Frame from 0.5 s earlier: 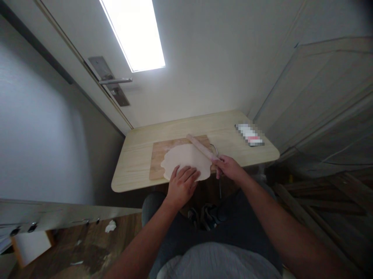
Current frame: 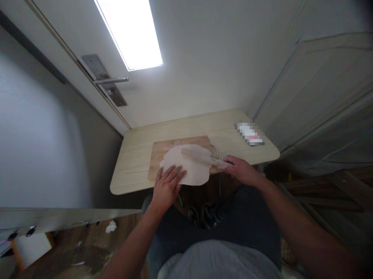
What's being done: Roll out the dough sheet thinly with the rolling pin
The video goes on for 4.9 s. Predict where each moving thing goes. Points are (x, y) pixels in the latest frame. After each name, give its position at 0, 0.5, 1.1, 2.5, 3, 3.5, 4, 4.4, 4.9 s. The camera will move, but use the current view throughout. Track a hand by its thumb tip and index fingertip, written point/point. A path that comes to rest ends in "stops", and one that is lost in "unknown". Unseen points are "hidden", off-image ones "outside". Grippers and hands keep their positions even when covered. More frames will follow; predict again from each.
wooden rolling pin: (205, 159) (201, 161) (197, 159) (201, 151) (199, 148) (199, 146) (197, 142) (198, 143) (200, 151)
left hand: (179, 184)/(186, 172) (178, 182)/(180, 174) (184, 149)/(183, 142) (191, 145)/(188, 139) (190, 139)/(190, 135) (189, 135)/(189, 133) (188, 129)/(187, 131) (189, 130)/(187, 132) (195, 153)/(190, 145)
right hand: (221, 168)/(223, 168) (218, 168)/(216, 164) (215, 152)/(217, 155) (210, 145)/(214, 142) (207, 140)/(208, 137) (207, 137)/(207, 133) (205, 131)/(206, 129) (205, 134)/(206, 131) (209, 149)/(209, 143)

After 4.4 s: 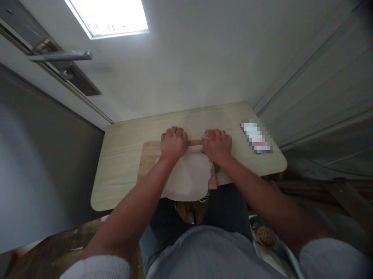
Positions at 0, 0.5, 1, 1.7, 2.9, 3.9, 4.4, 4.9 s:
wooden rolling pin: (196, 149) (199, 161) (177, 168) (174, 166) (167, 155) (172, 164) (173, 158) (171, 150)
left hand: (186, 133)/(184, 133) (192, 164)/(187, 153) (168, 178)/(166, 171) (164, 163)/(160, 153) (153, 143)/(153, 140) (160, 160)/(157, 152) (166, 154)/(161, 146) (162, 140)/(161, 136)
right hand: (205, 138)/(207, 133) (209, 159)/(209, 150) (187, 156)/(189, 146) (180, 154)/(178, 143) (170, 136)/(171, 129) (179, 157)/(182, 145) (178, 148)/(180, 138) (175, 138)/(178, 131)

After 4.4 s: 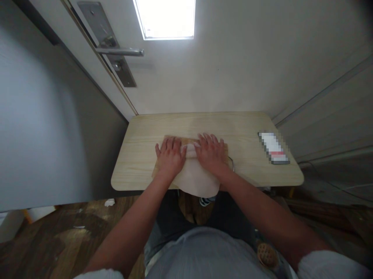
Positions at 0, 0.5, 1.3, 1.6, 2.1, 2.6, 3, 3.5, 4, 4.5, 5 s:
wooden rolling pin: (191, 153) (189, 147) (188, 143) (189, 145) (198, 153) (214, 165) (215, 163) (215, 158) (214, 153) (209, 156) (208, 159)
left hand: (186, 148)/(181, 140) (183, 136)/(181, 132) (182, 127)/(180, 129) (183, 131)/(182, 132) (188, 152)/(189, 150) (204, 152)/(203, 144) (204, 149)/(205, 140) (206, 142)/(206, 136) (202, 138)/(199, 140) (195, 145)/(192, 143) (199, 149)/(195, 141)
right hand: (197, 145)/(199, 136) (195, 135)/(198, 129) (194, 129)/(197, 126) (193, 136)/(196, 133) (205, 158)/(207, 152) (225, 171)/(227, 165) (228, 158)/(231, 151) (228, 148)/(229, 145) (228, 140)/(226, 141) (222, 147)/(227, 154) (217, 148)/(222, 146)

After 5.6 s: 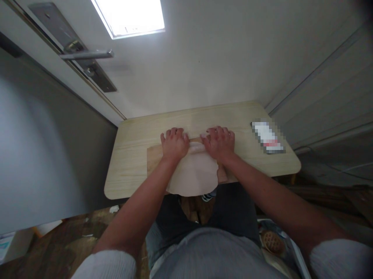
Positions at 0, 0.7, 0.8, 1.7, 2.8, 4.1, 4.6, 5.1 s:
wooden rolling pin: (196, 149) (195, 144) (195, 143) (197, 148) (191, 145) (190, 143) (196, 152) (217, 153)
left hand: (186, 135)/(184, 132) (183, 127)/(180, 129) (183, 126)/(181, 129) (186, 139)/(183, 137) (181, 138)/(179, 133) (179, 133)/(178, 131) (186, 144)/(184, 138) (206, 146)/(205, 139)
right hand: (203, 136)/(208, 133) (202, 129)/(207, 130) (201, 129)/(207, 129) (205, 140)/(210, 136) (198, 134)/(200, 130) (195, 131)/(200, 128) (205, 152)/(206, 145) (229, 147)/(230, 146)

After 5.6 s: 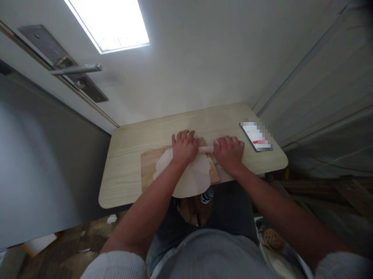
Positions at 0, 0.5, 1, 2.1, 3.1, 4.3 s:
wooden rolling pin: (206, 150) (205, 145) (205, 144) (199, 155) (198, 153) (195, 147)
left hand: (195, 140)/(195, 132) (195, 135)/(196, 128) (196, 133)/(195, 128) (191, 141)/(189, 134) (190, 139)/(188, 138) (188, 136)/(188, 132)
right hand: (217, 143)/(217, 144) (215, 137)/(216, 136) (213, 137)/(218, 142) (205, 145)/(208, 141) (203, 145)/(207, 141) (200, 136)/(202, 133)

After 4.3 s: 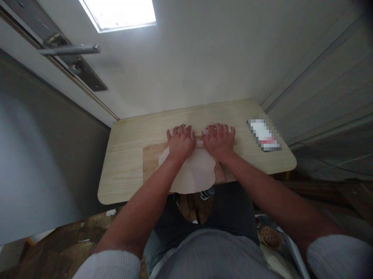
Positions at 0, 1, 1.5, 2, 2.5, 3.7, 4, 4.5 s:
wooden rolling pin: (199, 143) (200, 143) (203, 156) (176, 167) (171, 165) (168, 152) (173, 158) (176, 165)
left hand: (193, 132)/(193, 127) (195, 133)/(193, 127) (200, 163)/(196, 154) (168, 177)/(166, 170) (168, 173)/(160, 159) (155, 149)/(156, 143) (162, 161)/(159, 150) (170, 176)/(167, 168)
right hand: (205, 133)/(208, 130) (203, 134)/(207, 128) (211, 158)/(210, 150) (186, 150)/(189, 141) (177, 148)/(178, 138) (167, 126)/(175, 124) (175, 139)/(180, 129) (181, 153)/(186, 140)

